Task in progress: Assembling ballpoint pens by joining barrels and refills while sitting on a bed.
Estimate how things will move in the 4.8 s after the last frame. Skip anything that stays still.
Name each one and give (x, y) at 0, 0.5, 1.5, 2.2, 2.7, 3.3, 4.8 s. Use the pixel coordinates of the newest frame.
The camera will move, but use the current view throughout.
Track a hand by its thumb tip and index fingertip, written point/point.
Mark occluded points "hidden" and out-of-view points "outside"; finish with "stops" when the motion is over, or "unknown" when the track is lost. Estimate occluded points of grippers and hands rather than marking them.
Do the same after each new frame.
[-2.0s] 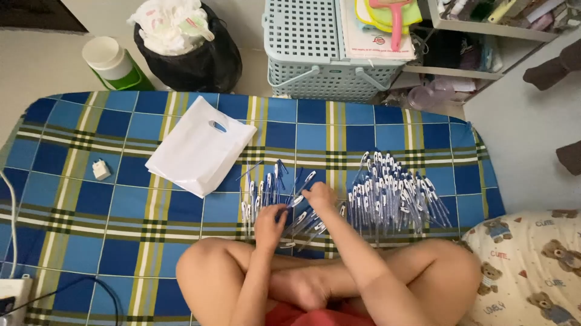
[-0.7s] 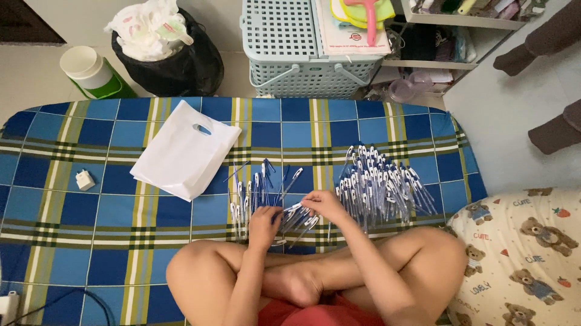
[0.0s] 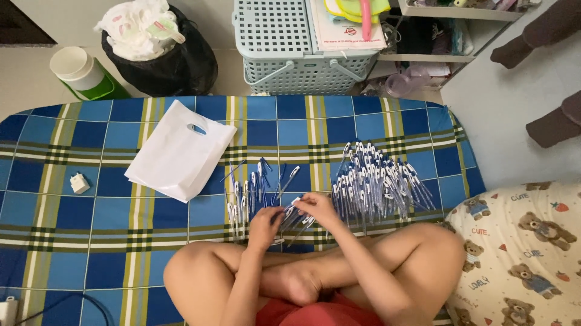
clear pen with white clip: (290, 208) (357, 184) hidden hidden hidden hidden hidden
clear pen with white clip: hidden hidden (274, 202) (291, 200) (322, 198) hidden hidden
left hand: (284, 214)/(285, 209) (282, 213)/(283, 208) (275, 211)/(270, 206) (280, 208)/(281, 203) stops
right hand: (294, 203)/(299, 203) (347, 176)/(353, 176) (303, 210)/(302, 207) (291, 197)/(292, 202) (323, 179)/(320, 183) (293, 185)/(295, 186) (293, 185)/(292, 182)

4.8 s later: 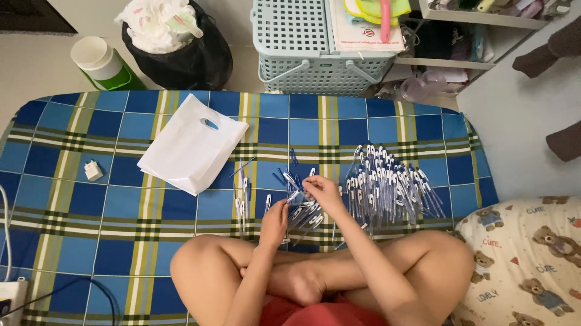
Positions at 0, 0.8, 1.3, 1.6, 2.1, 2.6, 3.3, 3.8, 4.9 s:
clear pen with white clip: (289, 200) (295, 207) (361, 185) (362, 182) hidden hidden hidden hidden hidden
clear pen with white clip: hidden (295, 185) (295, 185) (295, 185) (278, 195) (274, 196) (281, 198) (279, 197) (286, 200)
left hand: (287, 203)/(289, 199) (293, 209)/(297, 206) (305, 218)/(306, 211) (299, 215)/(302, 209) (287, 204)/(283, 199) (276, 202)/(276, 199) (279, 203)/(278, 197) (280, 202)/(278, 196) (287, 205)/(286, 199)
right hand: (304, 184)/(304, 182) (305, 197)/(303, 194) (355, 179)/(357, 170) (355, 179)/(359, 169) (290, 206)/(290, 203) (284, 184)/(289, 185) (296, 170)/(297, 173) (281, 182)/(282, 182) (303, 181)/(303, 178)

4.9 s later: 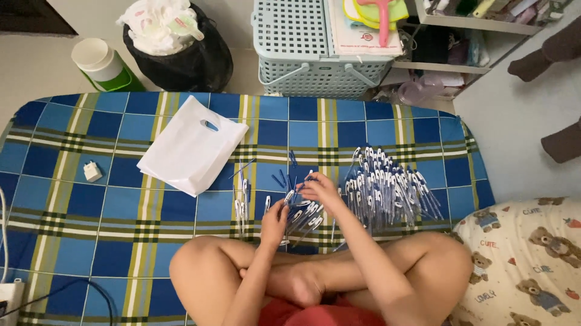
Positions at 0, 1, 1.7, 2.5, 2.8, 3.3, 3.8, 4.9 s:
clear pen with white clip: (287, 200) (294, 208) (331, 197) hidden hidden hidden hidden hidden
clear pen with white clip: (267, 205) (267, 205) (267, 205) (267, 205) (264, 201) (286, 205) (275, 203) (290, 208)
thin blue pen refill: hidden hidden hidden hidden hidden (314, 197) (304, 210) (300, 204)
left hand: (288, 205)/(287, 199) (294, 211)/(295, 205) (297, 215)/(297, 204) (267, 211)/(262, 203) (266, 206)/(264, 202) (290, 207)/(285, 205) (288, 204)/(286, 203) (295, 207)/(296, 202)
right hand: (304, 181)/(303, 178) (303, 197)/(306, 205) (337, 186)/(336, 177) (296, 197)/(295, 196) (285, 204)/(285, 202) (302, 206)/(301, 201) (298, 214)/(298, 210) (303, 208)/(302, 202)

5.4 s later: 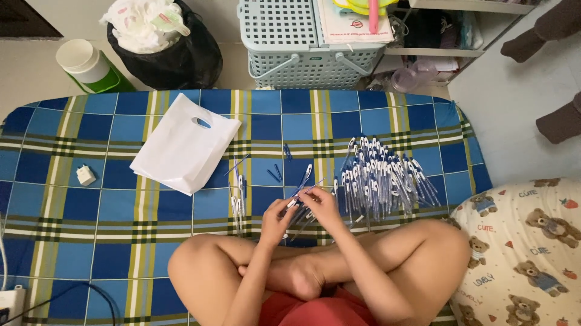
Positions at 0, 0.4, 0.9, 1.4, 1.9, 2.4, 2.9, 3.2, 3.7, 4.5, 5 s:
clear pen with white clip: (290, 205) (292, 204) (281, 202) (283, 198) (289, 199) (294, 210) (296, 209) (298, 208) (315, 192) hidden hidden
bunch of clear pens with white clips: (238, 202) (238, 202) (238, 202) (238, 202) (238, 202) (238, 202) (238, 202) (238, 202) (238, 202) (245, 190) (269, 182)
left hand: (296, 206)/(296, 197) (296, 205)/(296, 197) (286, 200)/(289, 192) (282, 198)/(285, 192) (287, 200)/(287, 196) (297, 208)/(296, 203) (298, 208)/(297, 204) (299, 208)/(298, 204) (301, 210)/(299, 196) (247, 202)/(237, 199) (285, 198)/(281, 192)
right hand: (300, 193)/(300, 194) (306, 188)/(301, 178) (312, 176)/(307, 174) (297, 184)/(297, 182) (299, 192)/(298, 190) (302, 203)/(301, 198) (306, 197)/(309, 207) (304, 201)/(306, 207) (320, 188)/(320, 181) (325, 187)/(323, 181) (299, 184)/(300, 184)

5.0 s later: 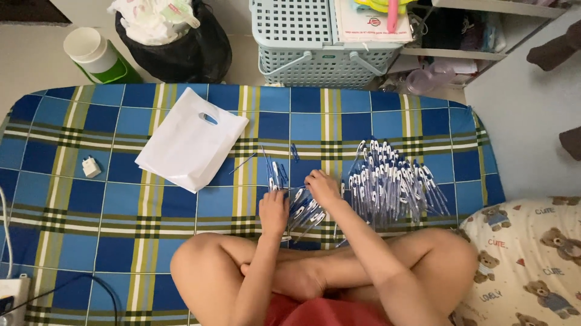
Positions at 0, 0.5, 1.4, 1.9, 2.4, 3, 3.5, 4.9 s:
clear pen with white clip: hidden hidden hidden hidden hidden (274, 198) (279, 199) (293, 207)
left hand: (290, 198)/(286, 192) (298, 193)/(296, 192) (306, 200)/(305, 200) (301, 199)/(299, 196) (299, 201)/(300, 199) (275, 200)/(275, 197) (278, 201)/(281, 198) (291, 207)/(294, 202)
right hand: (305, 184)/(306, 184) (329, 192)/(327, 190) (327, 198)/(324, 198) (336, 194)/(331, 193) (332, 192)/(328, 192) (307, 204)/(306, 204) (304, 202)/(302, 199) (303, 196)/(310, 203)

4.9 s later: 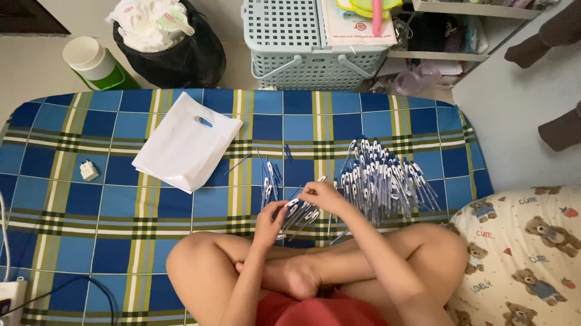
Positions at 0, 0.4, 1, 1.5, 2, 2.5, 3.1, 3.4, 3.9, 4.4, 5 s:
clear pen with white clip: (289, 206) (291, 207) (371, 184) hidden hidden hidden hidden hidden hidden hidden hidden
thin blue pen refill: hidden hidden hidden (261, 161) (261, 160) (261, 164) (267, 156) (259, 162) (262, 165) (257, 174) (259, 178)
small blue pen cap: hidden hidden hidden hidden hidden hidden hidden hidden (277, 171) (281, 172) (294, 171)
left hand: (286, 206)/(290, 201) (288, 207)/(292, 203) (293, 209)/(293, 202) (266, 202)/(261, 196) (262, 200)/(261, 194) (257, 200)/(257, 195) (260, 199)/(260, 193) (259, 198)/(258, 192) (258, 197)/(260, 190) (259, 196)/(260, 190) (272, 200)/(274, 193)
right hand: (298, 194)/(305, 202) (297, 198)/(303, 207) (362, 175)/(369, 173) (333, 172)/(340, 168) (260, 165)/(263, 171) (258, 169)/(264, 173) (262, 165)/(266, 166) (258, 169)/(260, 171) (279, 171)/(282, 172) (279, 174)/(281, 172) (296, 170)/(296, 166)

